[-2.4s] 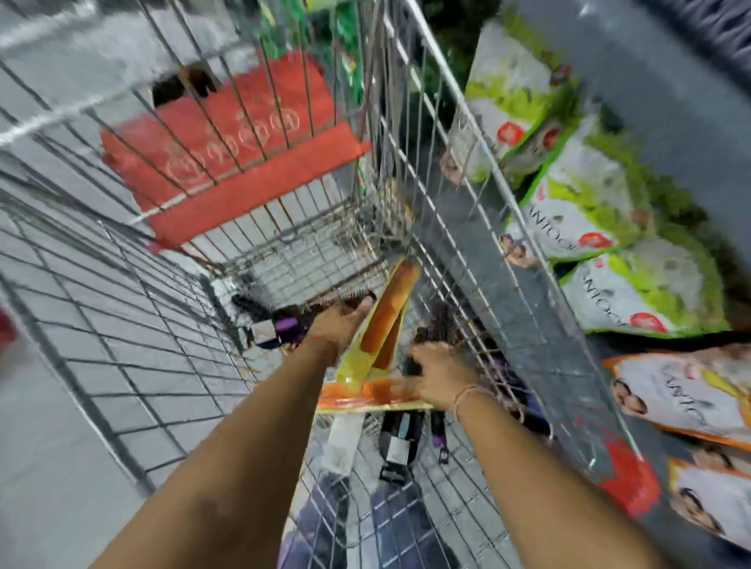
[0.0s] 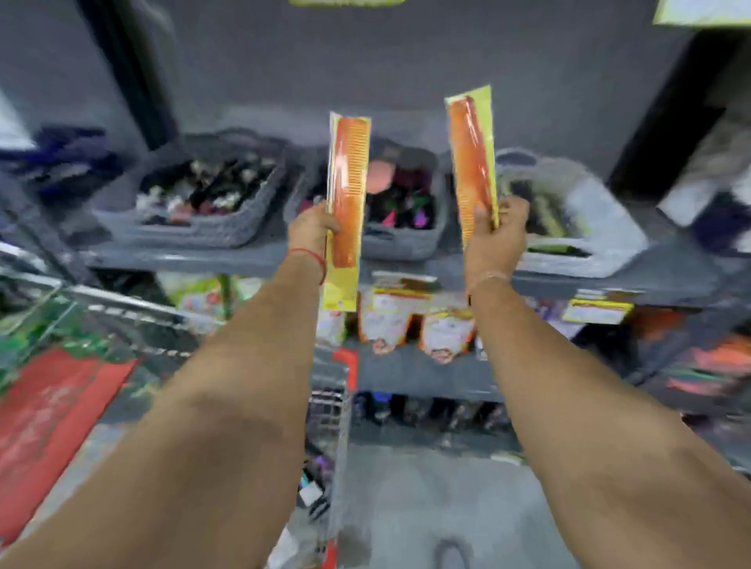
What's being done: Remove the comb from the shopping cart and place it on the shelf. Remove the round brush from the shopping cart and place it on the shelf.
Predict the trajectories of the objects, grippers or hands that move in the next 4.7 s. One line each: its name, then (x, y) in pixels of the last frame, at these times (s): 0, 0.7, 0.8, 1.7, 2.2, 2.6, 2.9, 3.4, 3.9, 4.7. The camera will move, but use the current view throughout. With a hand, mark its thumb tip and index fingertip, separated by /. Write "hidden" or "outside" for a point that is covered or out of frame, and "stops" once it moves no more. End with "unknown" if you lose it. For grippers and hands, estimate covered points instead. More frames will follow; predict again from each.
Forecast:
orange comb in yellow packet: (346, 209) (506, 208) (505, 207) hidden hidden hidden hidden hidden hidden (492, 205)
orange comb in yellow packet: (473, 168) (590, 206) (589, 206) hidden hidden hidden hidden hidden hidden (557, 209)
black round brush with teal handle: (290, 460) (290, 460) (290, 460) (290, 460) (290, 460) (232, 455) (236, 466) (241, 472) (256, 471) (248, 185)
black round brush with purple handle: (289, 425) (289, 425) (289, 425) (289, 425) (289, 425) (254, 405) (264, 418) (260, 426) (274, 421) (336, 205)
left hand: (337, 231)/(341, 215) (492, 212)/(485, 210) (493, 208)/(485, 201) (100, 414)/(90, 423) (282, 440)/(274, 459) (249, 450)/(232, 458) (253, 479)/(237, 496) (255, 481)/(241, 490) (275, 483)/(272, 479) (284, 235)/(284, 227)
right hand: (476, 208)/(483, 205) (578, 223)/(574, 225) (577, 226)/(573, 220) (195, 343)/(212, 342) (291, 444)/(299, 415) (267, 425)/(265, 403) (283, 435)/(278, 416) (269, 434)/(279, 426) (291, 438)/(287, 423) (336, 254)/(357, 226)

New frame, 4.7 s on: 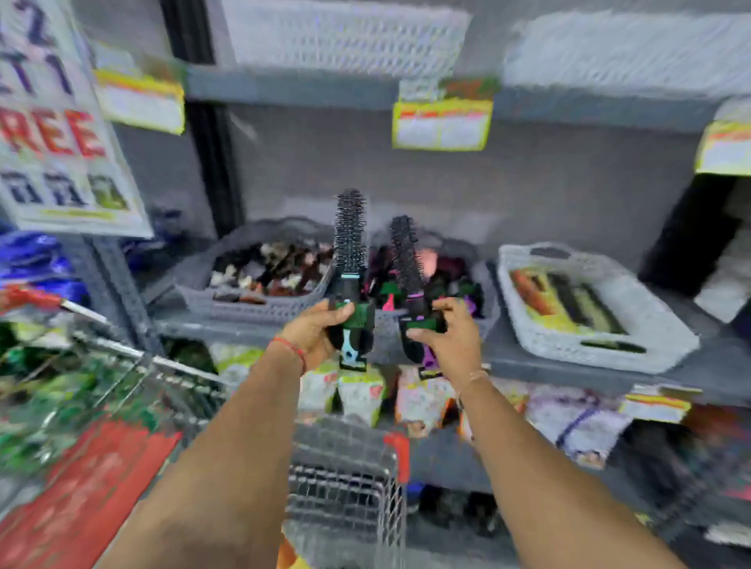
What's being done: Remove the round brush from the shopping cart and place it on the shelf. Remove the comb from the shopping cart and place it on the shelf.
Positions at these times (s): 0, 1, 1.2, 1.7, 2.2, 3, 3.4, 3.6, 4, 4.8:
black round brush with teal handle: (350, 279) (411, 280) stops
black round brush with purple handle: (414, 296) (455, 284) stops
orange comb in yellow packet with white back: outside outside outside outside outside (299, 558) (284, 552) (267, 534) (341, 390) (597, 272)
orange comb in yellow packet: (279, 534) (279, 534) (279, 534) (279, 534) (279, 534) (312, 515) (315, 520) (318, 504) (391, 352) (660, 286)
left hand: (364, 320)/(367, 313) (393, 271)/(376, 283) (325, 246)/(332, 263) (158, 480)/(166, 497) outside (300, 558)/(300, 563) (295, 566)/(282, 559) (274, 549)/(266, 541) (341, 392)/(343, 388) (563, 251)/(541, 246)
right hand: (406, 338)/(425, 313) (471, 287)/(469, 282) (418, 243)/(426, 240) (244, 415)/(254, 407) (275, 557)/(291, 514) (339, 520)/(333, 506) (340, 517)/(339, 512) (335, 520)/(338, 517) (398, 418)/(412, 418) (659, 295)/(664, 292)

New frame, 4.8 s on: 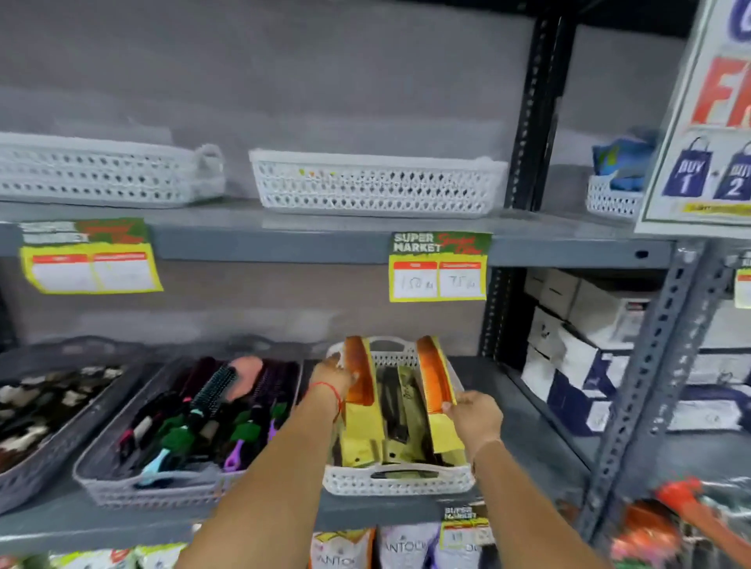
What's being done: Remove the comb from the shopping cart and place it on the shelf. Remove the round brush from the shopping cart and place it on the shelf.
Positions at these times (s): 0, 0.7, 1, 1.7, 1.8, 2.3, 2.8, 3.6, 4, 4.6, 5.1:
orange comb in yellow packet with white back: (360, 399) (364, 415) stops
black round brush with purple handle: outside outside outside outside outside outside outside outside outside (83, 410) (179, 417)
black round brush with purple handle: outside outside outside outside outside outside outside outside outside (130, 405) (248, 403)
left hand: (347, 368)/(335, 360) (146, 403)/(155, 434) outside outside outside outside outside outside outside (72, 413)/(87, 417) (157, 419)/(134, 428)
right hand: (444, 405)/(454, 397) (237, 370)/(236, 390) outside outside outside outside outside outside outside (156, 452)/(171, 422) (251, 418)/(272, 410)

